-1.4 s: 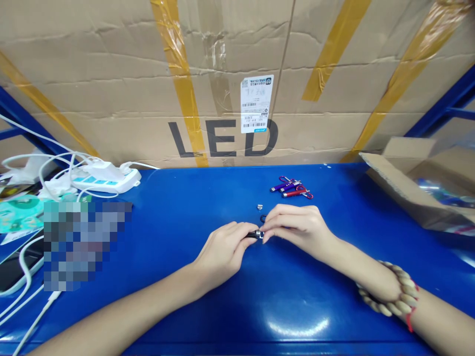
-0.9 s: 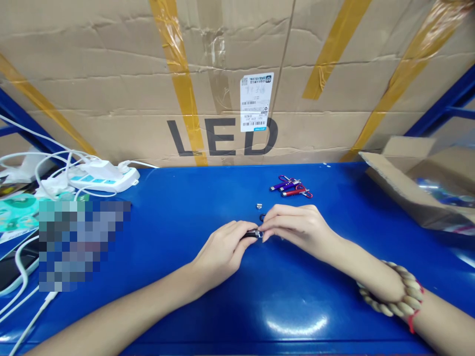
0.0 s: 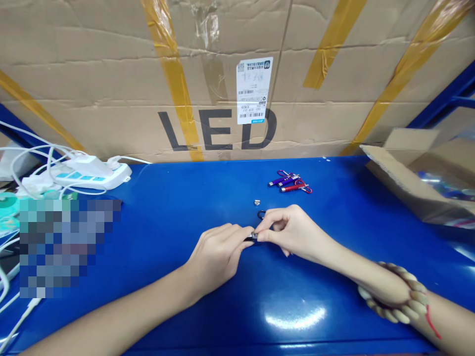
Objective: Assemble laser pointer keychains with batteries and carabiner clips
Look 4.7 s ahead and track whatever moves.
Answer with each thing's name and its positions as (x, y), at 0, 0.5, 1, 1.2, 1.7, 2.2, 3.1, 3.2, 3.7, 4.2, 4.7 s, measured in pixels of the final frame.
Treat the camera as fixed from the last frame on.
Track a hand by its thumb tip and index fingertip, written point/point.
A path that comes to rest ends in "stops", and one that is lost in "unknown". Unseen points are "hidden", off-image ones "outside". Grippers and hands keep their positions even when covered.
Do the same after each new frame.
black laser pointer body: (249, 238) (247, 233) (246, 228) (245, 227) (243, 225) (241, 222) (245, 228) stops
silver button battery: (255, 234) (254, 230) (256, 225) (256, 222) (257, 216) (249, 222) (252, 229) stops
left hand: (251, 239)/(256, 235) (248, 234)/(259, 231) (245, 229)/(255, 226) (244, 230)/(254, 224) (244, 229)/(254, 227) (241, 225)/(250, 220) (245, 230)/(253, 234) (245, 229)/(253, 232) stops
right hand: (253, 237)/(255, 238) (250, 236)/(259, 242) (250, 223)/(261, 240) (253, 218)/(263, 237) (256, 210)/(258, 225) (256, 231)/(250, 219) (260, 229)/(253, 225) stops

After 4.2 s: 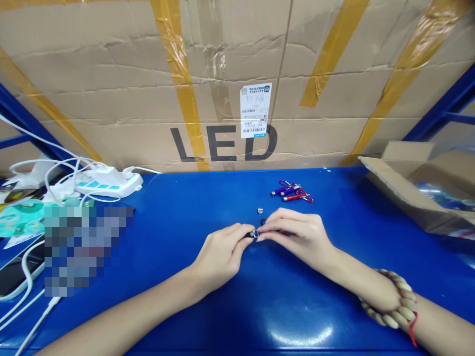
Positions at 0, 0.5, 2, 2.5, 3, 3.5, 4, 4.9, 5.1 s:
left hand: (249, 236)/(258, 237) (249, 236)/(258, 237) (249, 236)/(257, 238) (248, 236)/(257, 240) (249, 235)/(258, 240) (250, 235)/(258, 241) (249, 236)/(256, 242) (249, 237)/(254, 244) (249, 238)/(253, 245)
right hand: (264, 233)/(259, 232) (263, 234)/(259, 232) (260, 234)/(257, 233) (258, 234)/(256, 234) (257, 235)/(256, 234) (258, 235)/(256, 233) (259, 235)/(256, 234) (255, 237)/(256, 237) (255, 238)/(255, 236)

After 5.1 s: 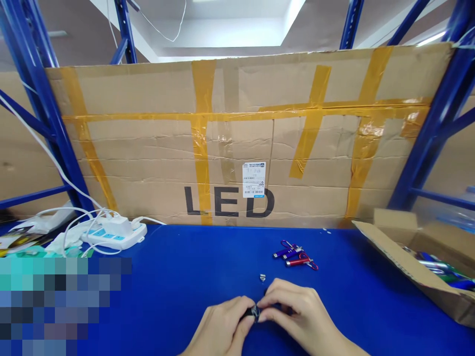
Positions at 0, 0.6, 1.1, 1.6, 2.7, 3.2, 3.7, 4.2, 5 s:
black laser pointer body: (250, 311) (248, 310) (250, 310) (249, 310) (251, 305) (254, 311) (244, 320) (232, 332) (232, 332)
left hand: (251, 314)/(256, 325) (249, 315)/(254, 323) (250, 313)/(255, 322) (249, 314)/(254, 327) (251, 305)/(258, 310) (255, 312)/(259, 312) (256, 321)/(266, 308) outside/(307, 353) (317, 323)/(313, 316)
right hand: (257, 313)/(257, 311) (257, 312)/(257, 311) (258, 311)/(257, 310) (256, 309)/(256, 310) (261, 307)/(255, 301) (265, 294)/(263, 296) (264, 311)/(263, 307) (243, 242)/(247, 247) (250, 204)/(245, 205)

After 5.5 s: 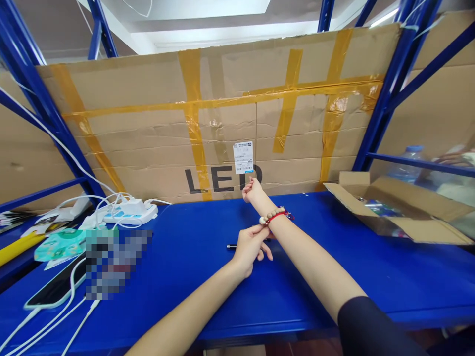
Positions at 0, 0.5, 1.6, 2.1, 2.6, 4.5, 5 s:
left hand: (272, 225)/(277, 231) (263, 227)/(262, 228) (267, 225)/(268, 222) (264, 222)/(265, 217) (264, 225)/(263, 215) (265, 222)/(265, 219) (265, 223)/(265, 220)
right hand: (251, 174)/(248, 176) (240, 173)/(238, 176) (229, 191)/(228, 195) (231, 201)/(229, 201) (242, 197)/(239, 197) (243, 197)/(239, 200) unknown

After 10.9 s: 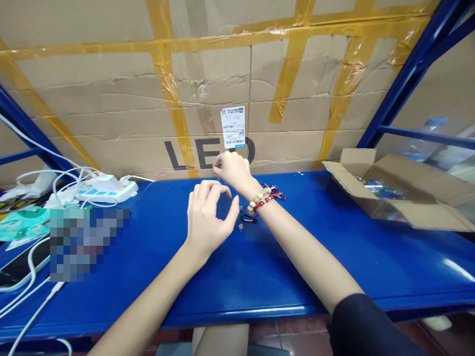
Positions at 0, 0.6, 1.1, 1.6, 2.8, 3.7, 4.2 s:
black laser pointer body: hidden (224, 230) (223, 223) (223, 221) (216, 213) (220, 224) (209, 212)
left hand: (235, 197)/(231, 199) (228, 235)/(229, 224) (225, 224)/(226, 223) (229, 222)/(232, 224) (220, 213)/(221, 209) (226, 222)/(227, 218) (214, 210)/(214, 205)
right hand: (220, 166)/(217, 166) (238, 230)/(237, 223) (231, 227)/(232, 219) (232, 224)/(230, 221) (228, 230)/(226, 228) (232, 224)/(228, 215) (232, 226)/(230, 220)

